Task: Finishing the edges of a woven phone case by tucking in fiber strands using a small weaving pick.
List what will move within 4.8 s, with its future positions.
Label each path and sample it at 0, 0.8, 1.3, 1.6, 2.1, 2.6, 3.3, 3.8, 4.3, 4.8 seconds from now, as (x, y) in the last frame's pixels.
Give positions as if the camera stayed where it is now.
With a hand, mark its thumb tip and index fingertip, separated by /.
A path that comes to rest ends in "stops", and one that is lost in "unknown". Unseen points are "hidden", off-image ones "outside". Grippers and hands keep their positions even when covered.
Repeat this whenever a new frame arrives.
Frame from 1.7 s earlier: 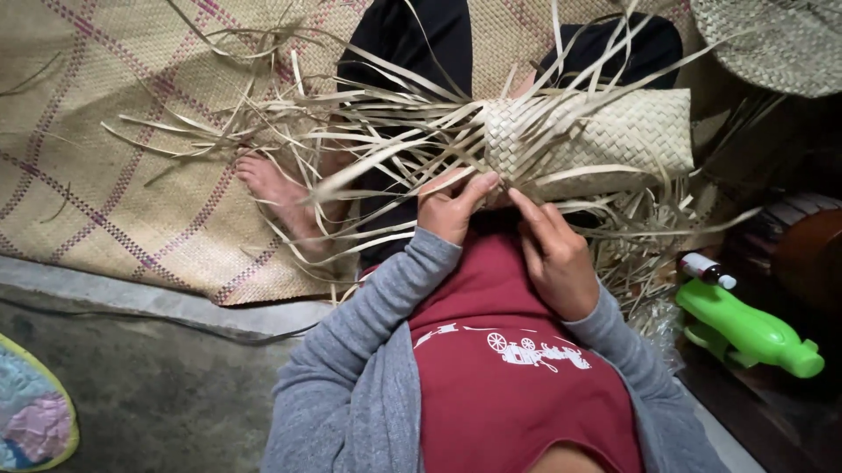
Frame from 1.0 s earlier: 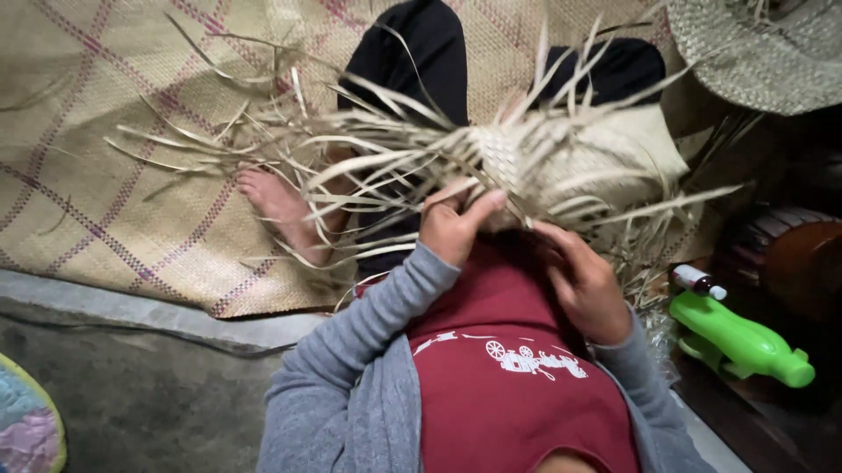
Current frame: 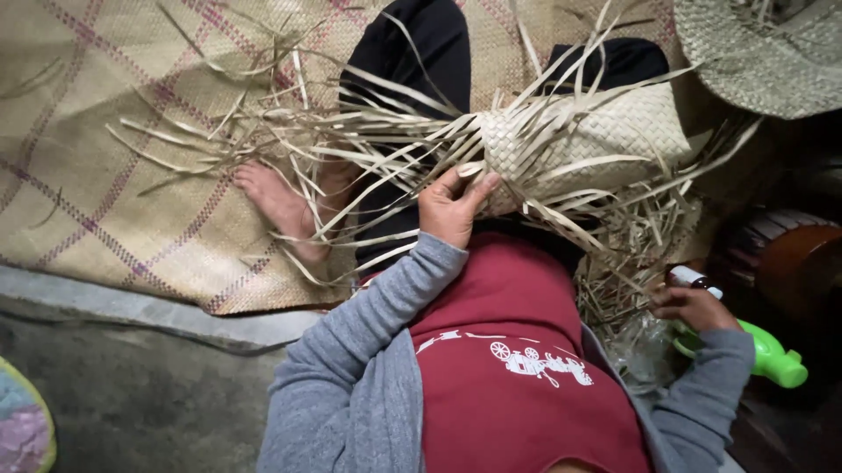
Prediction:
woven straw phone case with loose strands: (581, 147) (589, 159) (584, 149) (587, 152) (587, 156) (589, 162) (588, 150) (586, 159) stops
small metal weaving pick: hidden hidden (546, 211) (540, 216) (559, 247) (561, 257) (549, 232) (541, 242) stops
left hand: (494, 183)/(486, 169) (506, 183)/(494, 175) (510, 192)/(499, 183) (508, 188)/(497, 189) (507, 188)/(496, 185) (510, 188)/(502, 183) (509, 195)/(504, 187) (507, 195)/(499, 186) (496, 181)/(495, 189) (500, 183)/(500, 182)
right hand: (664, 311)/(654, 301) (530, 258)/(518, 236) (524, 202)/(531, 202) (521, 208)/(529, 213) (541, 239)/(549, 245) (547, 251)/(553, 257) (528, 219)/(534, 222) (527, 226)/(530, 236) stops

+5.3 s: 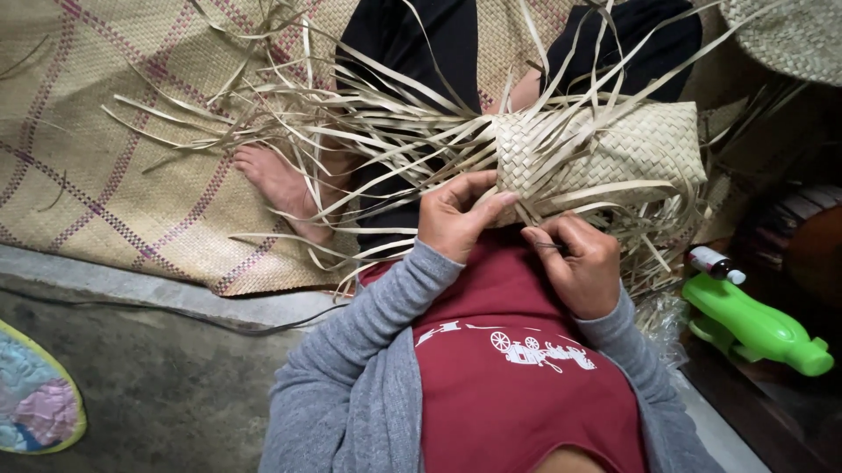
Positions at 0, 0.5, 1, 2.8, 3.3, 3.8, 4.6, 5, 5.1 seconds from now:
woven straw phone case with loose strands: (597, 156) (596, 160) (597, 158) (596, 161) (587, 158) (588, 156) (578, 174) (574, 167) (575, 164)
small metal weaving pick: (549, 244) (548, 249) (556, 241) hidden hidden hidden (522, 243) (523, 227) (525, 224)
left hand: (516, 198)/(504, 174) (508, 187)/(501, 179) (499, 186)/(504, 185) (518, 201)/(511, 158) (514, 200)/(508, 154) (517, 199)/(510, 158) (497, 148)/(501, 166) (327, 35)/(379, 49) (278, 29)/outside

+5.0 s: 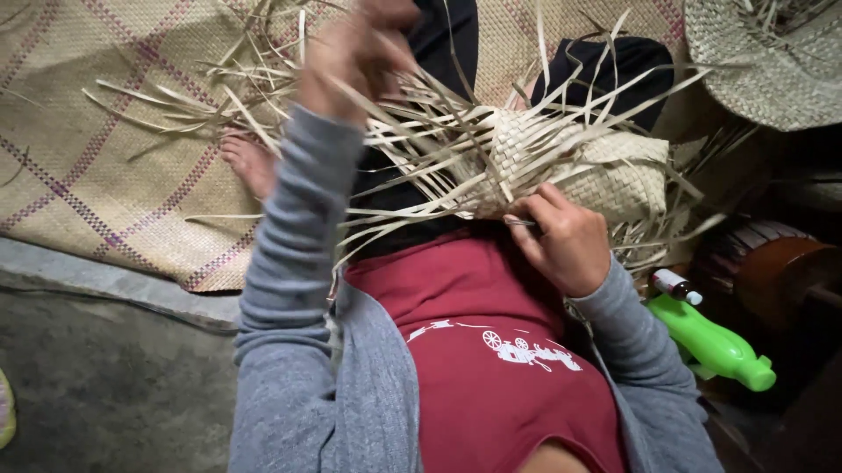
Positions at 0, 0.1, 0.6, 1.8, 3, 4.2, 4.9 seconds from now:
small metal weaving pick: (524, 222) (527, 218) (529, 217) hidden (529, 172) (556, 183) (538, 186)
left hand: (369, 5)/(412, 31) outside (514, 188)/(486, 159) (505, 168)/(485, 198) (497, 208)/(500, 198) (503, 198)/(493, 207) (497, 186)/(494, 205)
right hand: (513, 220)/(519, 210) (517, 219)/(520, 209) (517, 222)/(517, 216) (533, 191)/(524, 191) (520, 190)/(538, 186) (539, 194)/(549, 180) (525, 193)/(533, 186)

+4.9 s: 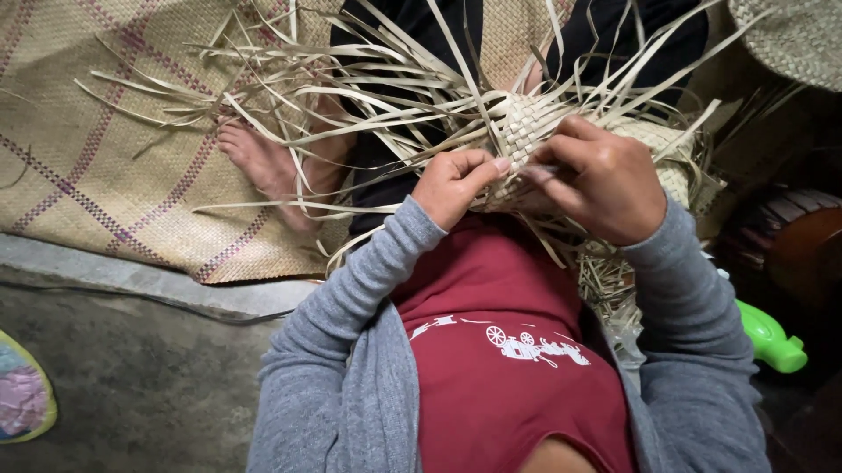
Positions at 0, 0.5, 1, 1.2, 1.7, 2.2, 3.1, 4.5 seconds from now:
small metal weaving pick: (546, 167) (531, 145) (564, 138) (562, 141) (548, 136) (547, 138) (544, 141) hidden
left hand: (501, 167)/(499, 187) (501, 176)/(502, 183) (501, 184)/(500, 187) (498, 184)/(500, 184) (509, 185)/(500, 182) (497, 157)/(494, 180) (493, 159)/(500, 172) (492, 167)/(503, 167)
right hand: (531, 175)/(541, 167) (525, 172)/(542, 164) (554, 164)/(570, 154) (550, 164)/(568, 153) (539, 164)/(564, 156) (543, 168)/(562, 160) (543, 171)/(561, 168) (551, 171)/(535, 177)

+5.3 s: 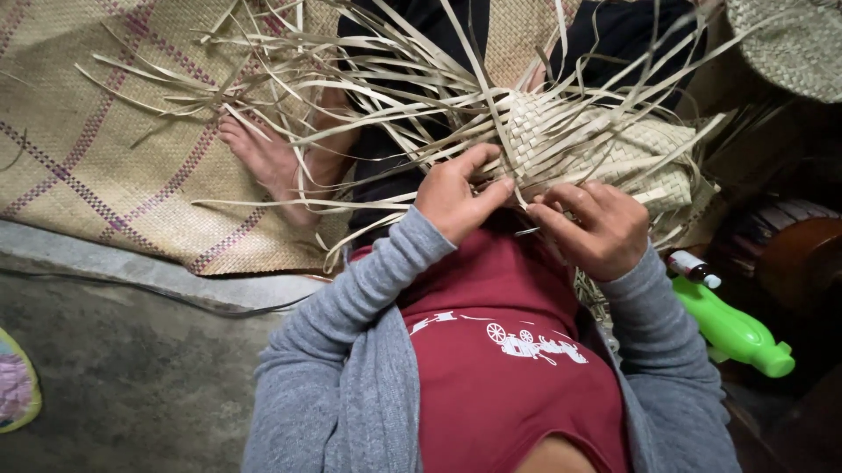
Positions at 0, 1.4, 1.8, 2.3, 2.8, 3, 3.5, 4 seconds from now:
small metal weaving pick: (528, 231) (540, 177) (540, 165) (540, 167) (543, 172) (544, 174) (547, 180) hidden
left hand: (510, 189)/(503, 160) (522, 194)/(525, 173) (516, 194)/(523, 166) (507, 183)/(518, 162) (508, 185)/(521, 161) (506, 185)/(519, 160) (511, 183)/(521, 160) (514, 186)/(522, 154)
right hand: (542, 208)/(539, 205) (542, 188)/(543, 176) (541, 184)/(554, 178) (538, 187)/(552, 181) (541, 178)/(556, 174) (539, 176)/(556, 173) (545, 188)/(547, 182) (545, 205)/(538, 205)

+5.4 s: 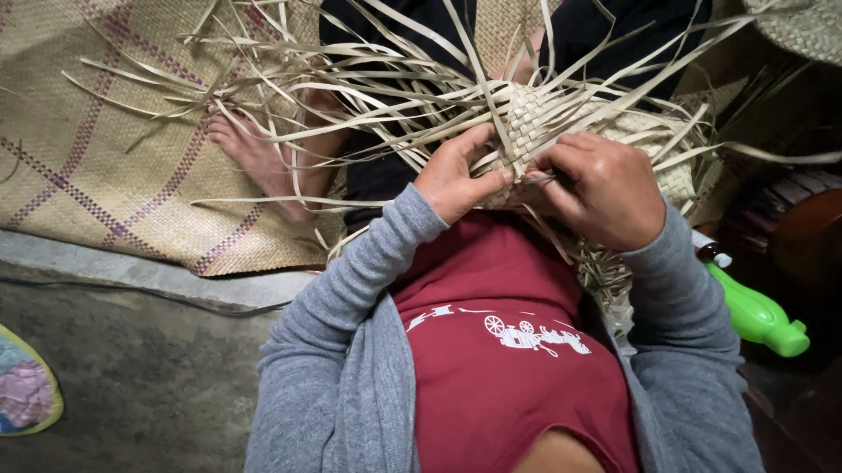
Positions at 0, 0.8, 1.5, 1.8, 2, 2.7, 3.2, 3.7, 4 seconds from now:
small metal weaving pick: (539, 177) (548, 209) (531, 227) (543, 224) (546, 213) (552, 194) (539, 180) stops
right hand: (538, 177)/(548, 172) (540, 195)/(535, 178) (532, 208)/(523, 186) (544, 198)/(537, 181) (551, 187)/(538, 175) (535, 171)/(538, 165) (530, 174)/(542, 169) stops

